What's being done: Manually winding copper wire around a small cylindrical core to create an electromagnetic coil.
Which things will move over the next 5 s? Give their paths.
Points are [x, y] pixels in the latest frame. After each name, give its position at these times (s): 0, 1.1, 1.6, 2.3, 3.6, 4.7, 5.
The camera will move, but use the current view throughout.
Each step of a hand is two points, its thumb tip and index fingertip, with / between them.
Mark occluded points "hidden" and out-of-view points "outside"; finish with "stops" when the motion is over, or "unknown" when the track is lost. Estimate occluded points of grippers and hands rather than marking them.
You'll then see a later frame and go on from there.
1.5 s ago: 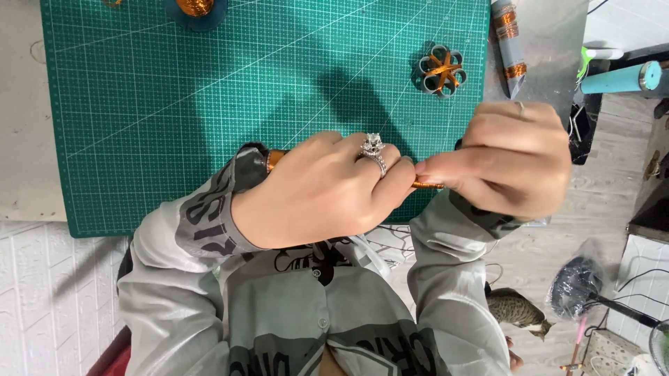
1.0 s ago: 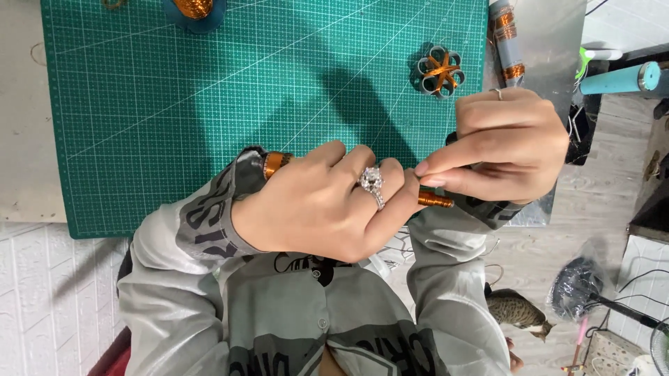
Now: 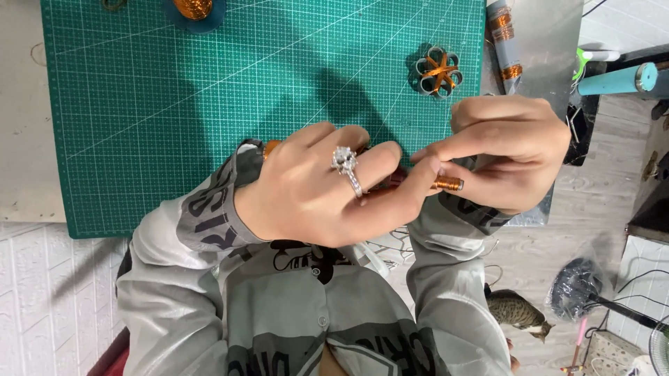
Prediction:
copper-wound cylindrical core with orange body: [364, 170] [374, 162] [365, 149] [360, 140] [342, 190] [359, 188] [355, 178]
left hand: [419, 182]/[439, 166] [435, 201]/[403, 138] [406, 146]/[398, 131] [395, 125]/[391, 118] [403, 201]/[377, 191] [413, 202]/[390, 173] [416, 185]/[395, 159]
right hand: [440, 172]/[430, 155] [438, 164]/[431, 144] [432, 149]/[438, 135] [424, 146]/[431, 143] [417, 193]/[417, 194] [425, 174]/[412, 159] [411, 181]/[430, 162]

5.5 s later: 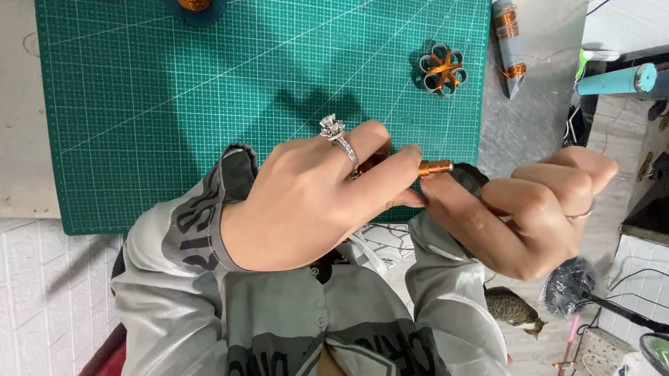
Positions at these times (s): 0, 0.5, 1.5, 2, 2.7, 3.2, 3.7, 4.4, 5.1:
copper-wound cylindrical core with orange body: [361, 172] [351, 170] [348, 206] [359, 192] [362, 167] [357, 154] [354, 157] [358, 187] [371, 200]
left hand: [425, 173]/[399, 164] [393, 152]/[386, 161] [397, 224]/[381, 211] [425, 213]/[397, 175] [432, 189]/[417, 140] [426, 171]/[409, 126] [412, 155]/[397, 146] [408, 174]/[389, 192] [420, 192]/[418, 195]
right hand: [410, 187]/[436, 172] [412, 186]/[424, 182] [434, 196]/[419, 192] [447, 166]/[418, 164] [424, 180]/[431, 151] [429, 189]/[438, 187] [436, 200]/[436, 187] [447, 192]/[447, 175] [446, 193]/[433, 169]

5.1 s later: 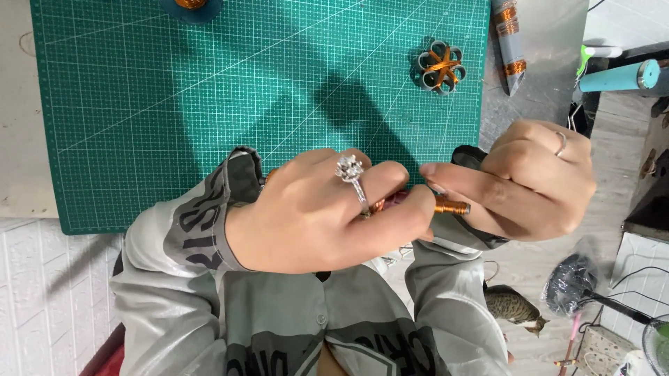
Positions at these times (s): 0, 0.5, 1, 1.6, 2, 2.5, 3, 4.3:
copper-wound cylindrical core with orange body: [368, 198] [361, 172] [360, 167] [345, 191] [342, 195] [343, 192] [347, 197] [359, 176]
left hand: [417, 190]/[415, 193] [431, 187]/[408, 157] [403, 156]/[405, 156] [398, 235]/[377, 197] [399, 243]/[373, 201] [403, 238]/[376, 197] [405, 245]/[373, 204] [432, 207]/[404, 164]
right hand: [444, 191]/[431, 167] [429, 193]/[439, 176] [426, 199]/[440, 184] [435, 201]/[420, 181] [432, 201]/[425, 189] [421, 210]/[424, 195] [436, 192]/[416, 180] [425, 193]/[432, 181]

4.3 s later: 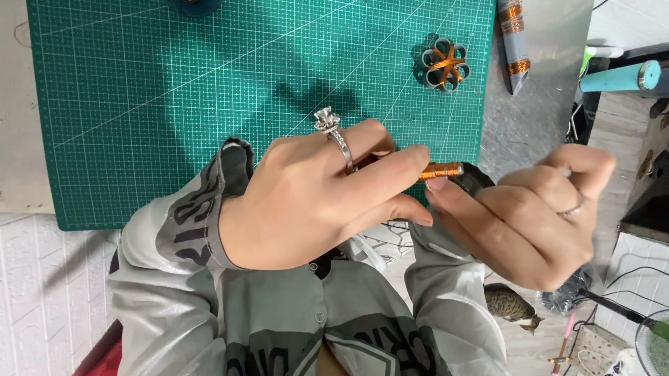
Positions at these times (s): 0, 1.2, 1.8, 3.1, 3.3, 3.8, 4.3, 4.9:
copper-wound cylindrical core with orange body: [364, 174] [350, 199] [358, 218] [353, 231] [351, 228] [383, 199] [380, 132] [389, 185]
left hand: [437, 207]/[411, 164] [409, 251]/[385, 208] [436, 242]/[432, 236] [438, 256]/[390, 293] [438, 252]/[394, 285] [440, 221]/[439, 205] [433, 179]/[418, 124] [427, 178]/[423, 165]
right hand: [431, 193]/[438, 181] [425, 212]/[422, 188] [465, 221]/[445, 217] [439, 283]/[433, 276] [438, 283]/[435, 275] [452, 185]/[449, 176] [440, 144]/[442, 131] [456, 177]/[449, 177]

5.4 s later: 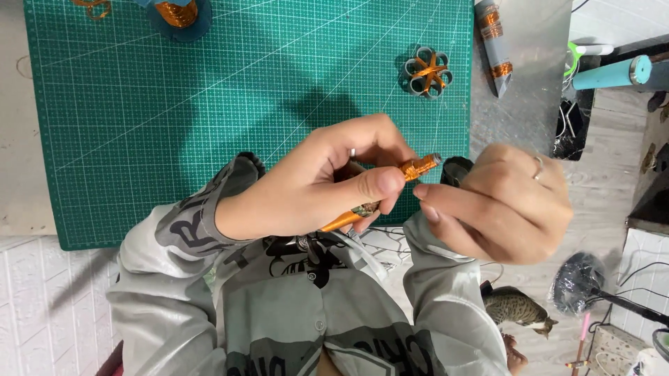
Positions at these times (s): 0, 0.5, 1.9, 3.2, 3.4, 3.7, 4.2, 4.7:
copper-wound cylindrical core with orange body: [366, 201] [363, 192] [310, 127] [316, 113] [311, 111] [307, 118] [303, 118] [304, 127]
left hand: [398, 181]/[404, 178] [401, 167]/[412, 170] [337, 97]/[342, 99] [341, 104]/[342, 102] [337, 102]/[338, 98] [333, 91]/[336, 92] [330, 99]/[326, 106] [321, 121]/[330, 106]
right hand: [432, 198]/[426, 185] [431, 184]/[426, 180] [340, 112]/[348, 124] [386, 257]/[371, 280] [353, 121]/[345, 96] [342, 96]/[335, 88] [333, 117]/[330, 118] [338, 117]/[333, 115]

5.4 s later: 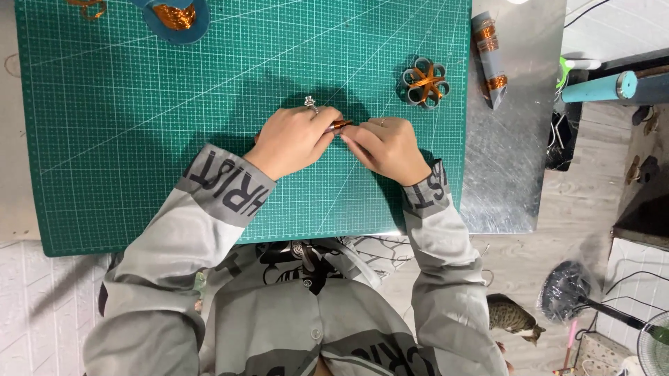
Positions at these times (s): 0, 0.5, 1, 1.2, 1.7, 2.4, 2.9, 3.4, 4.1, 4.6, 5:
left hand: [331, 131]/[335, 124] [341, 144]/[337, 137] [341, 145]/[343, 128] [339, 141]/[346, 126] [341, 139]/[351, 120] [339, 140]/[349, 124] [341, 142]/[349, 126] [341, 142]/[350, 129] [341, 141]/[347, 127] [337, 134]/[337, 125] [333, 145]/[336, 131]
right hand: [348, 132]/[339, 133] [350, 128]/[340, 133] [346, 131]/[342, 130] [347, 131]/[341, 131] [403, 286]/[397, 276] outside/[495, 375] [512, 290]/[504, 290] [444, 356]/[444, 349] [427, 275]/[400, 274] [351, 117]/[343, 110] [342, 121]/[336, 121]

